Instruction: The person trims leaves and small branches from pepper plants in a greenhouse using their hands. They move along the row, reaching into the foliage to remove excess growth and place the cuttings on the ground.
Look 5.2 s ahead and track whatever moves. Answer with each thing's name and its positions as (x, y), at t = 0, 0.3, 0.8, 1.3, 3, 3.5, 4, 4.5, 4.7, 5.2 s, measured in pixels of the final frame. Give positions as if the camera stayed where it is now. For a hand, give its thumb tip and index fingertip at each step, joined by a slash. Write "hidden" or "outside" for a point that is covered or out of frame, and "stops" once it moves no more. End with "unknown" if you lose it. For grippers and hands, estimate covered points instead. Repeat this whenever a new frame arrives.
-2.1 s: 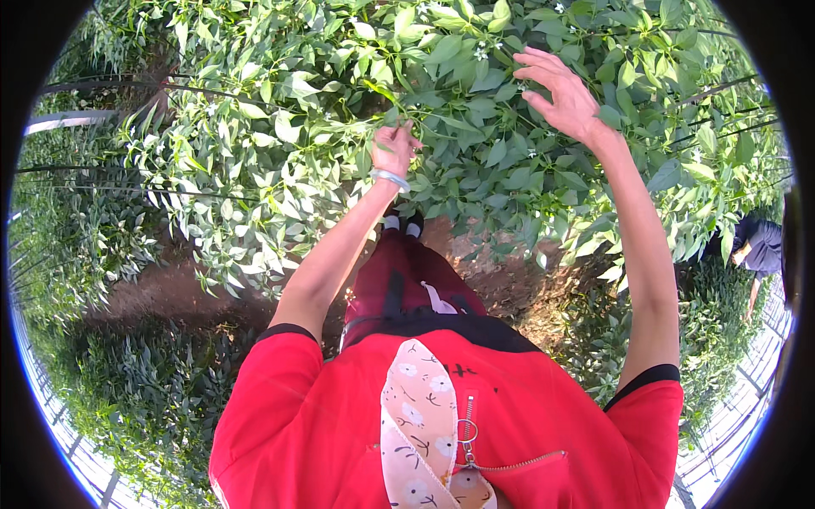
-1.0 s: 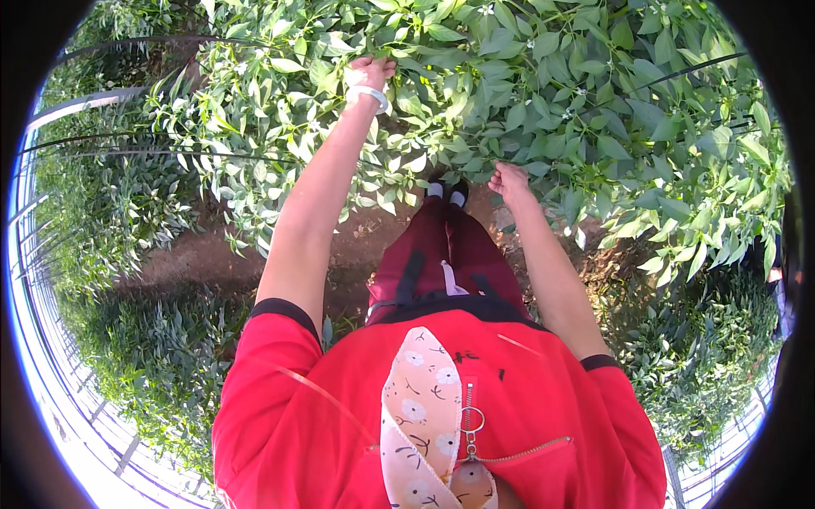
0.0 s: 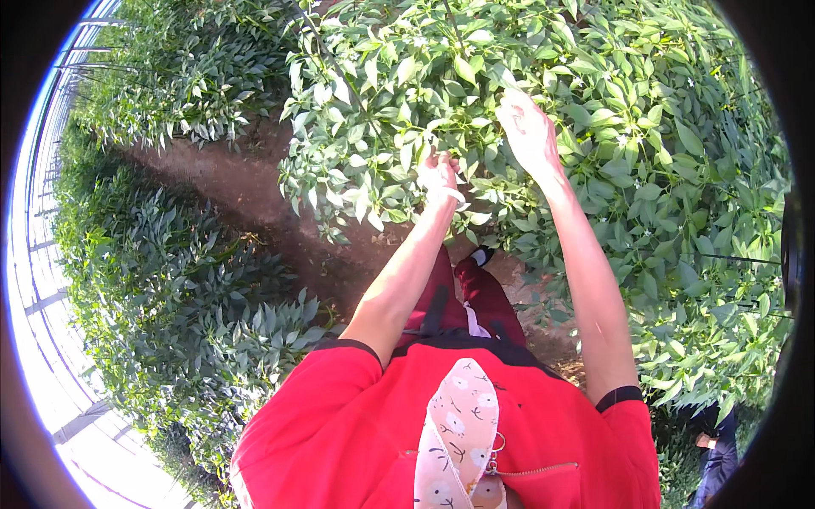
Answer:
leafy pepper branch: (436, 137) (443, 116) (463, 76) (467, 72) (448, 71) hidden hidden hidden hidden hidden
black support string: (452, 20) (475, 30) (505, 31) (535, 38) hidden hidden hidden hidden hidden hidden
black support string: (318, 41) (318, 41) (318, 41) (318, 41) (318, 41) (421, 68) (313, 45) outside outside outside
leafy pepper stem: hidden hidden hidden hidden (324, 165) (356, 151) (400, 110) (402, 88) (414, 82) (392, 89)
left hand: (443, 152)/(435, 146) (462, 126)/(459, 119) (491, 106)/(496, 102) (472, 94)/(477, 87) (321, 182)/(315, 179) (361, 154)/(361, 151) (404, 128)/(408, 123) (403, 135)/(402, 136) (401, 133)/(411, 124) (390, 105)/(391, 106)
right hand: (498, 112)/(508, 93) (475, 74)/(474, 80) (486, 108)/(483, 108) (514, 80)/(504, 85) (391, 144)/(407, 112) (413, 129)/(415, 132) (366, 117)/(371, 116) (389, 110)/(399, 105) (396, 100)/(404, 97) (382, 127)/(387, 124)

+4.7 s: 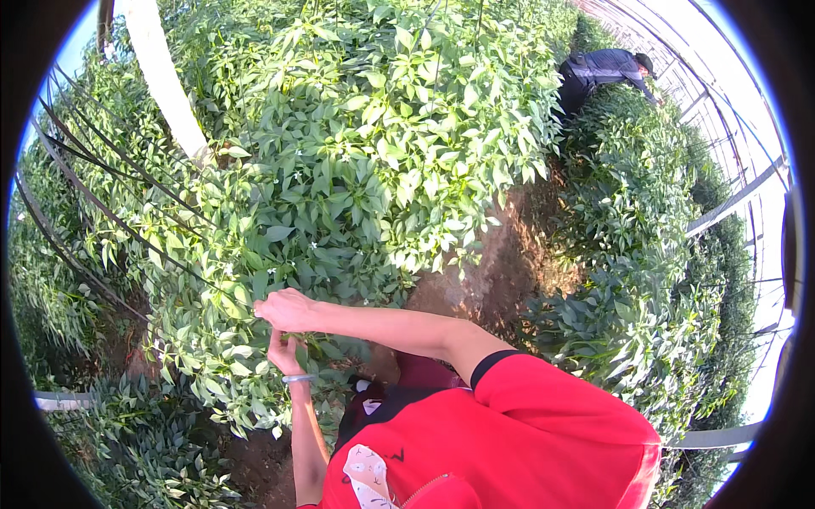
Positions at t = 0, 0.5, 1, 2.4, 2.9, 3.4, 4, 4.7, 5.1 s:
black support string: (134, 235) (140, 243) (131, 254) hidden hidden hidden hidden hidden hidden
leafy pepper stem: (252, 305) (252, 324) (243, 326) hidden hidden hidden hidden hidden hidden
black support string: hidden hidden hidden hidden (298, 200) (233, 230) (218, 265) (221, 275) (190, 292)
left hand: (291, 332)/(286, 321) (265, 330)/(267, 329) (278, 348)/(273, 337) (315, 463)/(312, 460) (323, 436)/(327, 438) (270, 422)/(268, 416) (191, 352)/(187, 347) (228, 376)/(228, 370) (216, 358)/(211, 343)
right hand: (267, 316)/(266, 310) (283, 337)/(282, 333) (272, 339)/(271, 334) (429, 369)/(427, 371) (330, 407)/(330, 403) (214, 346)/(218, 351) (227, 367)/(228, 351) (228, 330)/(235, 339) (229, 339)/(225, 336)

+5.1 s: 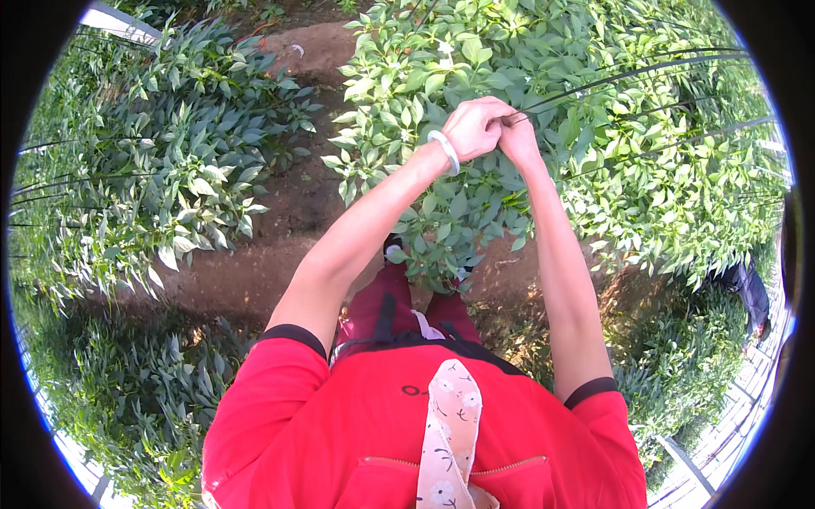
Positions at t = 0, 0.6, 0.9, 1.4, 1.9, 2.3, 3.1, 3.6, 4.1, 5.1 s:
black support string: (599, 84) (519, 26) (522, 27) (550, 75) (550, 75) (550, 75) (550, 75) (550, 75) (550, 75) hidden
flowering pepper branch: (528, 134) (517, 118) (531, 140) (537, 146) (547, 157) (556, 156) (552, 144) (556, 160) (528, 133) (470, 83)
black support string: (675, 143) (675, 143) (641, 135) (654, 137) (664, 147) (670, 118) (675, 119) (674, 109) (649, 102) (649, 102)
pepper branch with pale leaves: hidden hidden hidden hidden hidden hidden hidden hidden (375, 153) (391, 135)
left hand: (499, 126)/(513, 112) (450, 71)/(449, 72) (451, 66)/(452, 66) (484, 141)/(491, 133) (521, 162)/(527, 152) (521, 161)/(540, 157) (537, 141)/(538, 134) (543, 171)/(549, 157) (546, 149)/(540, 135) (441, 172)/(429, 165)
right hand: (489, 120)/(483, 112) (503, 126)/(503, 134) (518, 155)/(517, 156) (528, 165)/(523, 157) (548, 179)/(539, 176) (566, 147)/(557, 143) (563, 156)/(553, 151) (579, 144)/(566, 134) (593, 164)/(598, 145) (440, 58)/(431, 65)

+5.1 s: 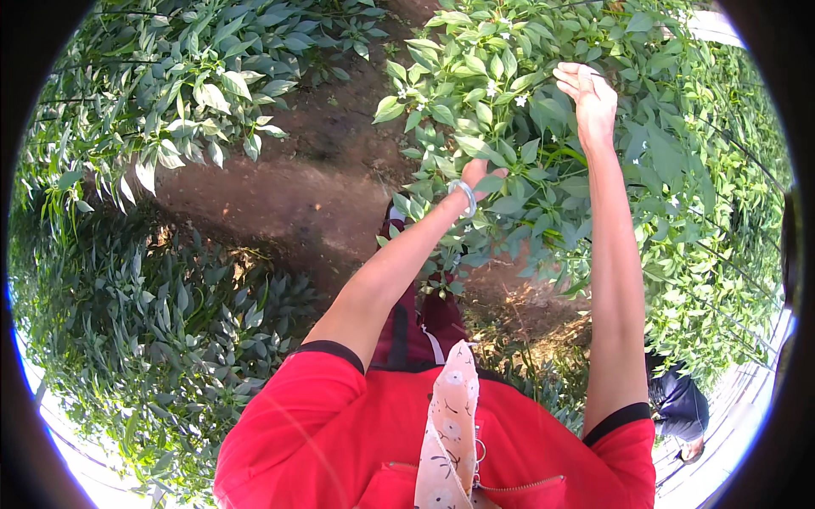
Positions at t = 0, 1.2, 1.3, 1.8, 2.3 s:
black support string: (611, 81) (623, 114) (624, 115) (623, 115) (614, 120)
pepper branch with pale leaves: (471, 108) (454, 86) (467, 92) (464, 95) (486, 67)
left hand: (504, 172)/(492, 156) (479, 109)/(486, 103) (479, 129)/(487, 122) (470, 187)/(493, 180) (501, 91)/(502, 83)
right hand: (583, 68)/(565, 65) (580, 95)/(561, 96) (581, 96)/(561, 97) (583, 97)/(563, 98) (564, 99)/(551, 101)

